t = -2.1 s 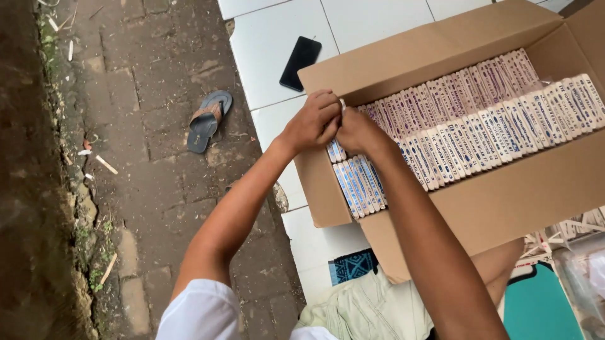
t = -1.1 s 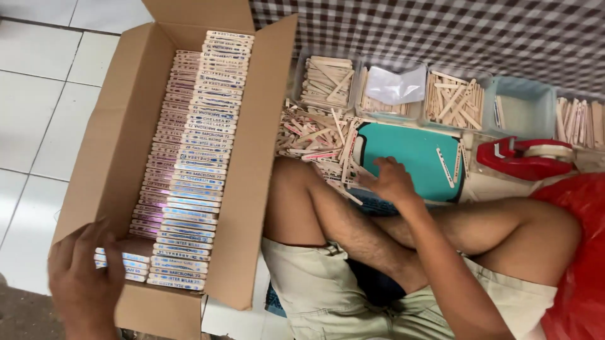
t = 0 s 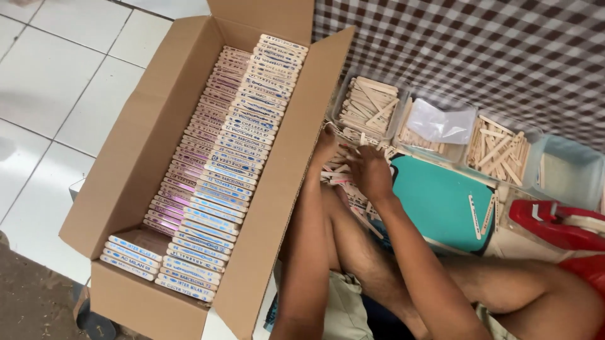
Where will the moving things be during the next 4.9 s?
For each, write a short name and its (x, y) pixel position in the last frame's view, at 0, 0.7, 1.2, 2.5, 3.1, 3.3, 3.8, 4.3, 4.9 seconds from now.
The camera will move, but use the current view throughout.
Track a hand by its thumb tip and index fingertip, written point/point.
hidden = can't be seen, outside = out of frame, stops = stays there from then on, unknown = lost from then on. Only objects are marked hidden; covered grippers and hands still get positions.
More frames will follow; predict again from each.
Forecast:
bunch of printed wooden sticks: hidden hidden hidden (369, 143) (403, 177) (411, 188) (471, 198) (450, 194) (443, 203)
left hand: (332, 124)/(326, 122) (327, 113)/(329, 120) (326, 113)/(324, 110) (361, 121)/(347, 121) (412, 198)/(409, 192) (436, 212)/(435, 181) (494, 222)/(485, 207) (488, 202)/(481, 195) (475, 177)/(480, 188)
right hand: (354, 164)/(357, 151) (315, 165)/(331, 133) (318, 171)/(335, 152) (363, 156)/(360, 162) (402, 194)/(392, 193) (404, 221)/(401, 205) (439, 213)/(448, 193) (420, 194)/(429, 184) (417, 199)/(418, 189)

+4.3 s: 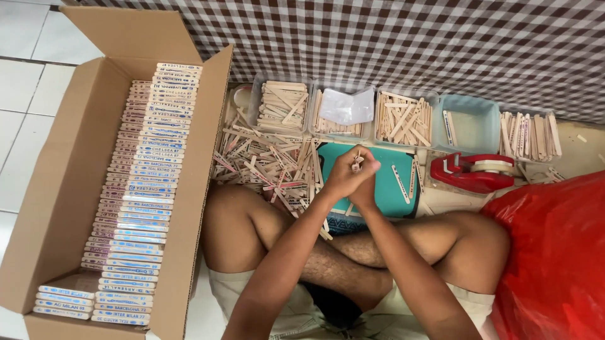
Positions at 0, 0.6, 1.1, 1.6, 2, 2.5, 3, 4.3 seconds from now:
bunch of printed wooden sticks: (357, 165) (352, 175) (377, 165) (398, 157) (410, 170) (386, 174) (350, 174) (366, 167)
wooden stick with red print: hidden hidden hidden (358, 169) (363, 175) (364, 187) (308, 121) hidden
left hand: (380, 164)/(374, 159) (361, 145)/(370, 153) (381, 161)/(378, 159) (363, 174)/(357, 153) (354, 199)/(353, 176) (352, 188)/(356, 177) (309, 137)/(314, 129) (353, 148)/(368, 156)
right hand: (339, 172)/(345, 161) (337, 176)/(336, 167) (334, 179)/(340, 175) (386, 164)/(408, 153) (403, 182)/(419, 173) (374, 183)/(381, 168) (332, 185)/(344, 182) (352, 177)/(354, 167)

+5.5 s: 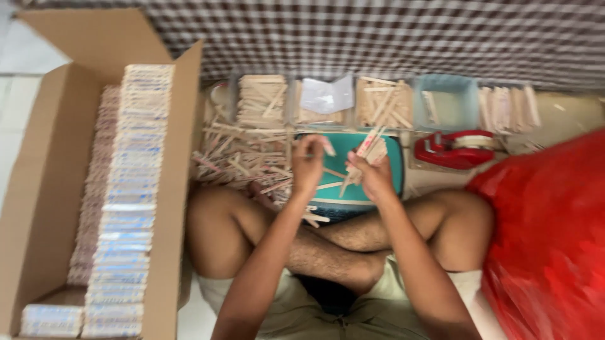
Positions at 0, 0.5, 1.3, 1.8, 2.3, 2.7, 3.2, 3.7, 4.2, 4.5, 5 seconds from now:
bunch of printed wooden sticks: (369, 153) (374, 152) (362, 158) (356, 151) (340, 183) (340, 185) (323, 172) (345, 163) (329, 173) (333, 171) (349, 159)
left hand: (320, 140)/(326, 140) (464, 159)/(469, 139) (351, 129)/(361, 114) (347, 140)/(345, 129) (316, 183)/(304, 186) (300, 181)/(298, 169) (295, 159)/(287, 144) (295, 135)/(301, 152) (309, 143)/(317, 154) (323, 145)/(331, 153) (344, 122)/(354, 132)
right hand: (349, 154)/(358, 150) (369, 146)/(382, 138) (345, 151)/(349, 153) (344, 154)/(353, 149) (345, 194)/(344, 178) (348, 196)/(346, 181) (323, 186)/(322, 164) (342, 173)/(337, 166) (310, 186)/(314, 166) (319, 185)/(320, 172) (333, 164)/(337, 153)

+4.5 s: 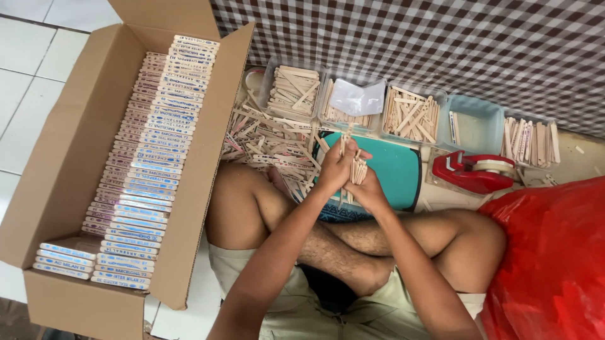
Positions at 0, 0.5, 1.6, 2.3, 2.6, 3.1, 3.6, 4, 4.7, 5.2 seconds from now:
bunch of printed wooden sticks: (357, 170) (371, 163) (377, 157) (373, 160) (377, 160) (368, 161) (364, 163) (361, 164) (400, 163) (388, 159)
left hand: (354, 142)/(359, 151) (383, 120)/(389, 133) (321, 154)/(322, 152) (316, 166)/(326, 172) (321, 144)/(343, 128) (357, 137)/(361, 135) (380, 145)/(394, 138) (349, 129)/(354, 123) (358, 146)/(365, 146) (375, 151)/(377, 146)
right hand: (339, 182)/(342, 170) (355, 165)/(361, 155) (358, 159)/(375, 150) (354, 161)/(366, 156) (356, 160)/(366, 157) (348, 163)/(355, 154) (350, 169)/(355, 161) (346, 167)/(354, 160) (381, 161)/(395, 155) (373, 160)/(383, 160)

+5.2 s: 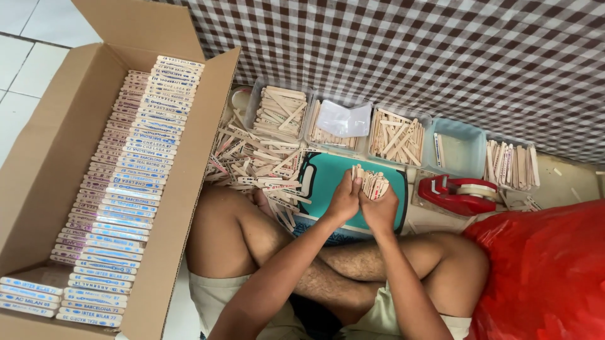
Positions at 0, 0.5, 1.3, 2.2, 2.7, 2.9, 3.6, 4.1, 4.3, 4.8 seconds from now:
bunch of printed wooden sticks: (373, 185) (387, 182) (377, 187) (383, 184) (380, 187) (378, 188) (382, 184) (386, 186) (391, 187) (391, 187)
left hand: (361, 177)/(363, 171) (352, 172)/(352, 176) (363, 180)/(356, 179) (364, 180)/(354, 175) (362, 176)/(368, 178) (366, 182)/(366, 182) (361, 175)/(365, 172) (357, 173)/(353, 168) stops
right hand: (359, 186)/(369, 185) (369, 183)/(380, 180) (355, 188)/(372, 184) (367, 186)/(376, 184) (359, 187)/(372, 178) (362, 189)/(373, 182) (367, 184)/(375, 177) (367, 184)/(378, 180) (379, 182)/(389, 177) (375, 180)/(386, 177)

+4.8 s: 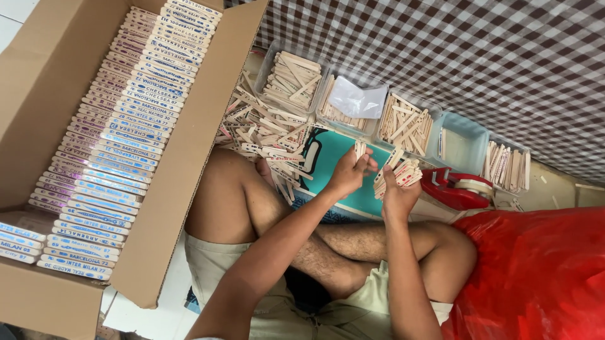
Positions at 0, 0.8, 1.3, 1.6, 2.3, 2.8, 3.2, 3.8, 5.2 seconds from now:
bunch of printed wooden sticks: (400, 173) (396, 174) (388, 174) (391, 174) (389, 161) (386, 161) (385, 171) (393, 171) (394, 167)
left hand: (365, 154)/(370, 153) (369, 153)/(370, 152) (380, 158)/(381, 155) (379, 158)/(383, 156) (368, 150)/(365, 143) (367, 154)/(369, 148) (374, 158)/(371, 160) (376, 156)/(377, 154) (377, 154)/(373, 154)
right hand: (385, 165)/(396, 163) (379, 169)/(382, 167) (369, 170)/(377, 166) (369, 170)/(375, 168) (372, 149)/(377, 150) (372, 162)/(374, 160) (372, 171)/(378, 174) (374, 171)/(385, 168) (376, 163)/(383, 163)

